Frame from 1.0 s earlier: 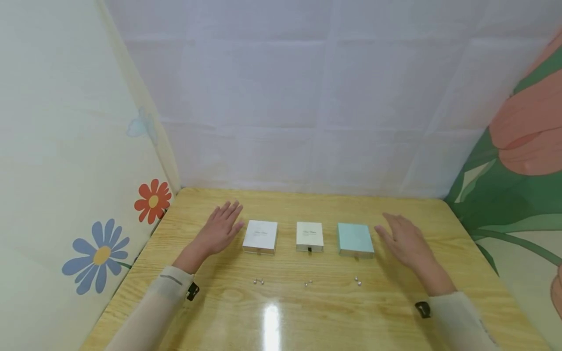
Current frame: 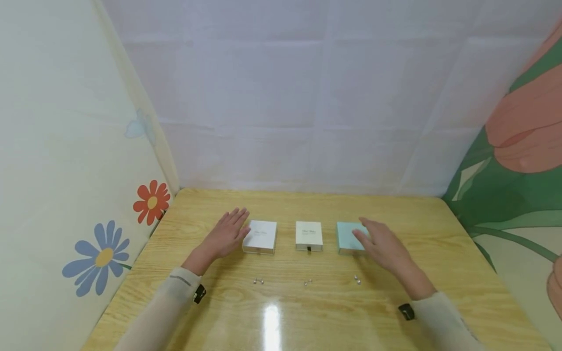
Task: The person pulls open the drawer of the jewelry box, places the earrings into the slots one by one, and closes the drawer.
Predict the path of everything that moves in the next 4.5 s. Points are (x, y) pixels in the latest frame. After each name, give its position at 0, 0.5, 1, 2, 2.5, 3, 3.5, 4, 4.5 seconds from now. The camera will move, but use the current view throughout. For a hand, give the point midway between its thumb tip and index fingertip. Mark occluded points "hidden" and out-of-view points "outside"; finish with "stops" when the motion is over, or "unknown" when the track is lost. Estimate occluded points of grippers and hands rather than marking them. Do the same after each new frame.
right hand: (363, 224) (352, 228) (341, 230) (314, 238) (301, 245) (289, 248) (275, 258) (265, 260) (262, 258)

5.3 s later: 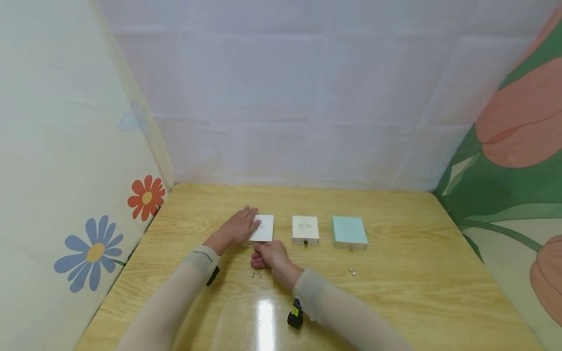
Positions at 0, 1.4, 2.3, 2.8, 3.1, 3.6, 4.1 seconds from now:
right hand: (258, 249) (257, 254) (256, 257) (256, 259) (255, 259) (255, 261) (254, 264)

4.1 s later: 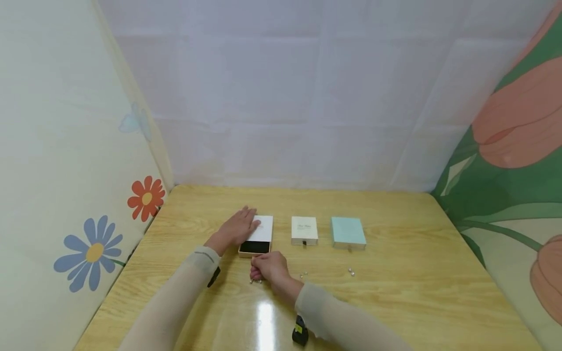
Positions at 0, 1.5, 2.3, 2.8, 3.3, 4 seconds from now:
right hand: (253, 265) (260, 272) (262, 286) (261, 288) (262, 288) (259, 277)

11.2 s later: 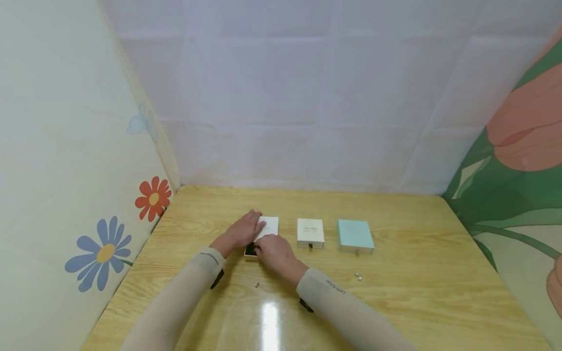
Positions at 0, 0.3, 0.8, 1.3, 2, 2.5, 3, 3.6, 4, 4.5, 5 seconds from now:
small silver stud earring: (257, 285) (257, 285) (257, 285) (257, 285) (257, 285) (257, 285) (257, 285) (257, 281) (257, 277) (258, 274) (258, 271)
right hand: (260, 254) (261, 252) (261, 269) (261, 286) (261, 292) (260, 290) (261, 290) (261, 285) (260, 281) (259, 278) (259, 276)

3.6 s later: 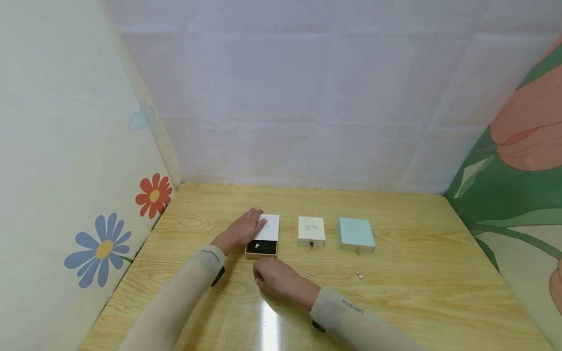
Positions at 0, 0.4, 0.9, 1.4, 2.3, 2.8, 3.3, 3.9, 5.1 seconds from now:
small silver stud earring: (257, 279) (257, 275) (259, 272) (258, 269) (261, 259) (264, 251) (266, 248) stops
right hand: (261, 283) (261, 279) (260, 276) (260, 274) (262, 263) (264, 257) (267, 252) stops

